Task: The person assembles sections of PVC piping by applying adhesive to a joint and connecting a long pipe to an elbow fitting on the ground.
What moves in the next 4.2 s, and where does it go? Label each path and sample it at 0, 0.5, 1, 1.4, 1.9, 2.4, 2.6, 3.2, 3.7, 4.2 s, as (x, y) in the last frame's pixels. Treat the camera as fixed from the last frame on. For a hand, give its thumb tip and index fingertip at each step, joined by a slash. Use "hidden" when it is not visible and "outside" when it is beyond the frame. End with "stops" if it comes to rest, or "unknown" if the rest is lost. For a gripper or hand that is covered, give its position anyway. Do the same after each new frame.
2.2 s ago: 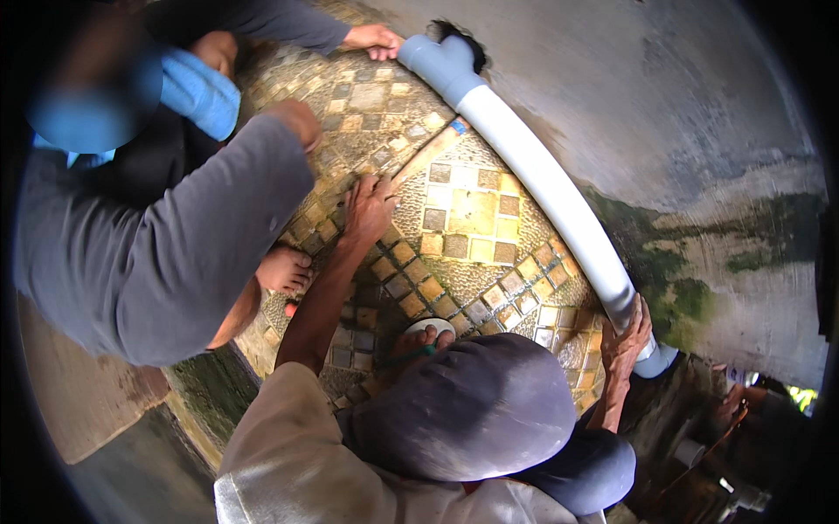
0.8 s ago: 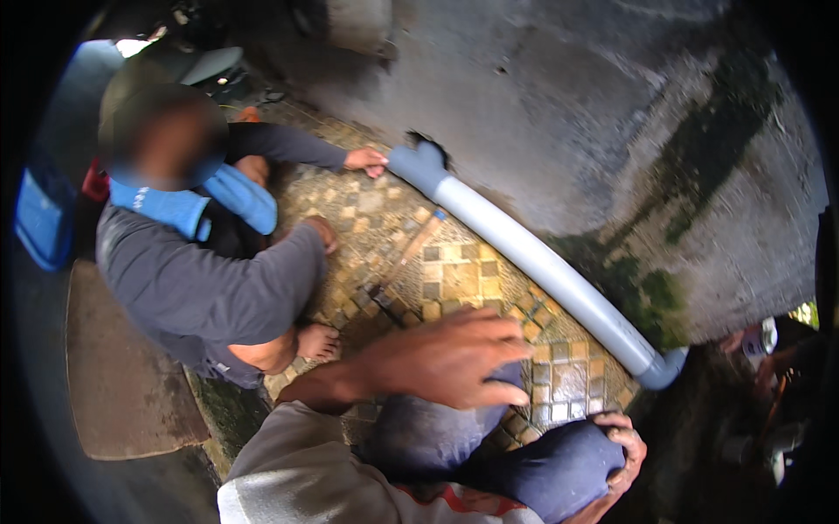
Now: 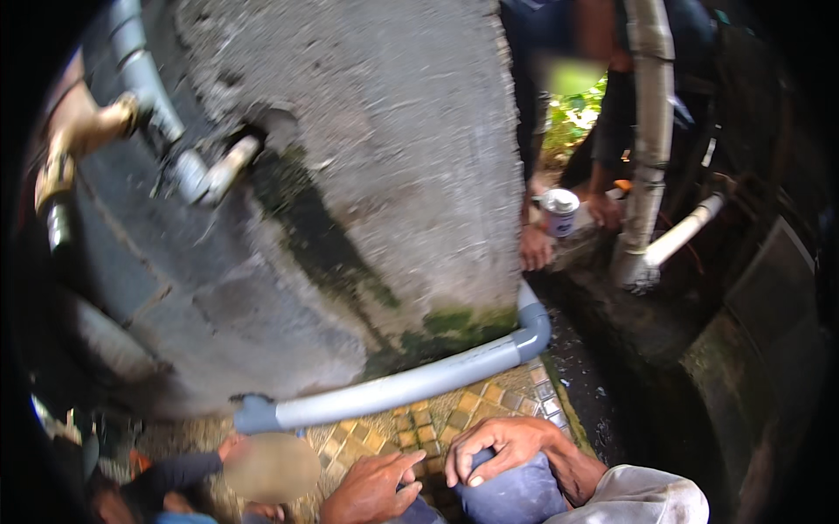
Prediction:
left hand: (419, 490)/(425, 457) (429, 485)/(434, 447) (425, 460)/(434, 422) (446, 467)/(437, 428) (443, 469)/(431, 431) (439, 472)/(427, 437) (442, 472)/(431, 436) (441, 473)/(430, 439) (414, 475)/(418, 436) (417, 468)/(426, 432)
right hand: (476, 485)/(473, 481) (478, 469)/(497, 459) (501, 462)/(496, 457) (490, 452)/(486, 458) (490, 458)/(503, 454) (488, 460)/(500, 460) (491, 460)/(499, 456) (485, 458)/(492, 455) (468, 467)/(473, 466) (475, 474)/(476, 473)

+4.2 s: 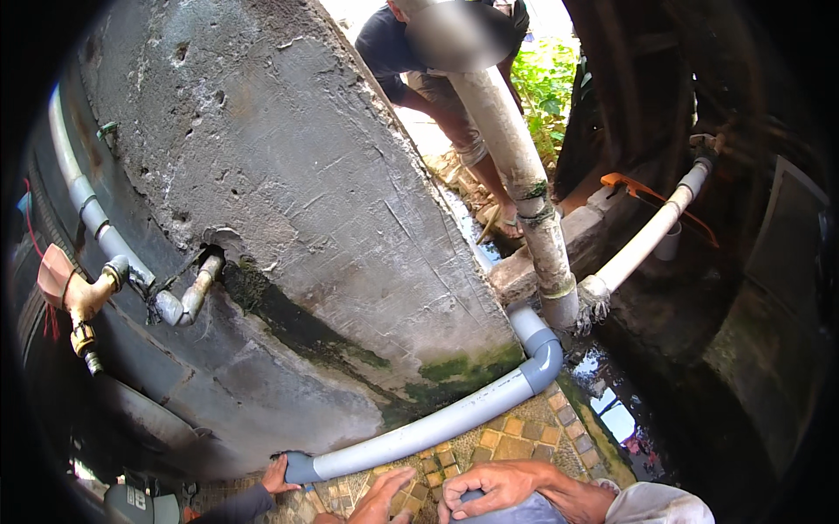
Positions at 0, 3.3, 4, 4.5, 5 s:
left hand: (412, 510)/(417, 478) outside outside unknown
right hand: (458, 515)/(464, 513) (707, 322)/(664, 290) (760, 265)/(740, 267) (752, 343)/(712, 343) (717, 339)/(686, 350)

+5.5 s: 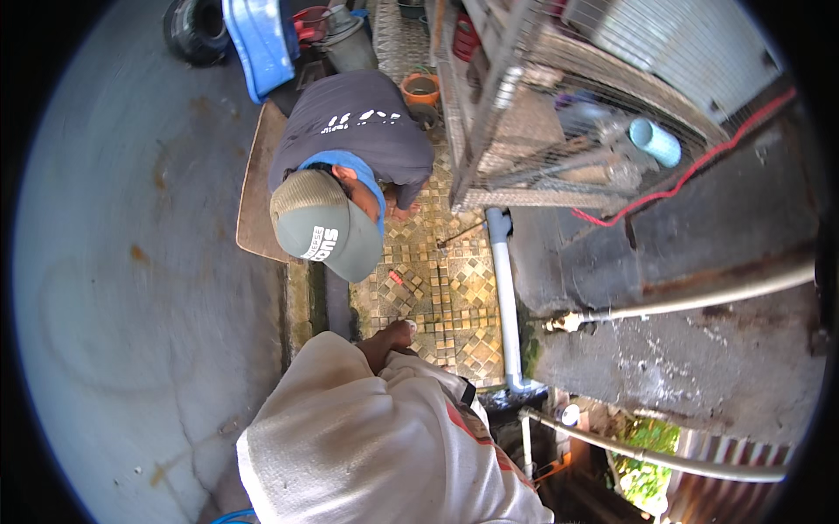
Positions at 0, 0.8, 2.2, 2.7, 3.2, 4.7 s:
left hand: (412, 343)/(412, 340) (395, 344)/(393, 335) (396, 340)/(397, 335) (419, 346)/(404, 342) (419, 342)/(407, 335) (408, 346)/(404, 341)

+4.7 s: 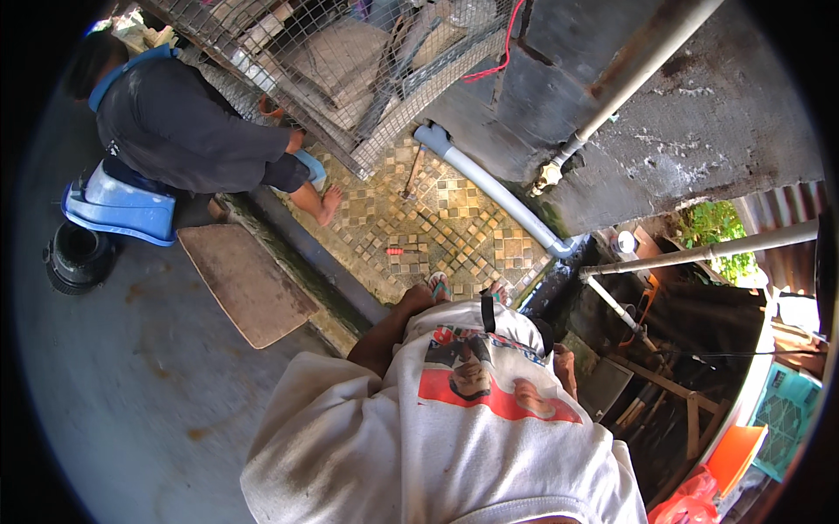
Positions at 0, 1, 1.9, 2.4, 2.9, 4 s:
left hand: (438, 303)/(432, 302) (425, 299)/(429, 287) (419, 291)/(421, 283) (420, 292)/(419, 282) (421, 290)/(420, 282) (492, 239)/(495, 235)

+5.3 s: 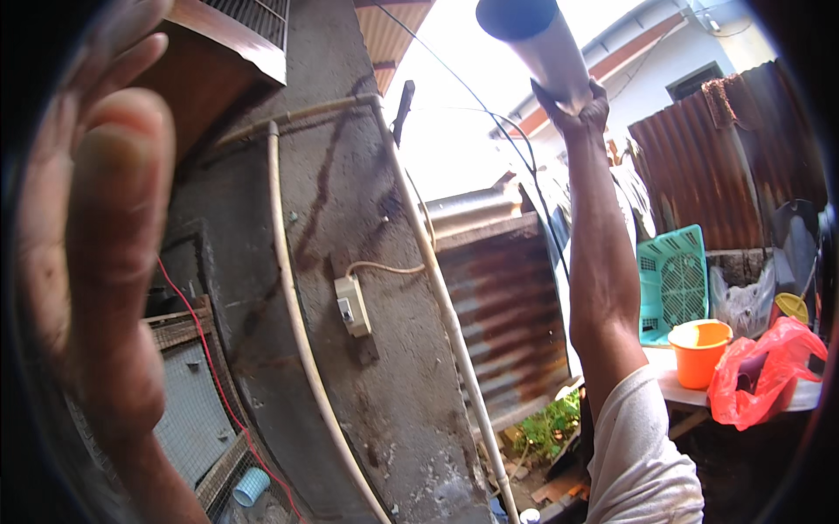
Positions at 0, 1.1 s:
long light gray PVC pipe with open end: (556, 63) (389, 287)
right hand: (583, 79)/(563, 71) (544, 182)/(525, 177)

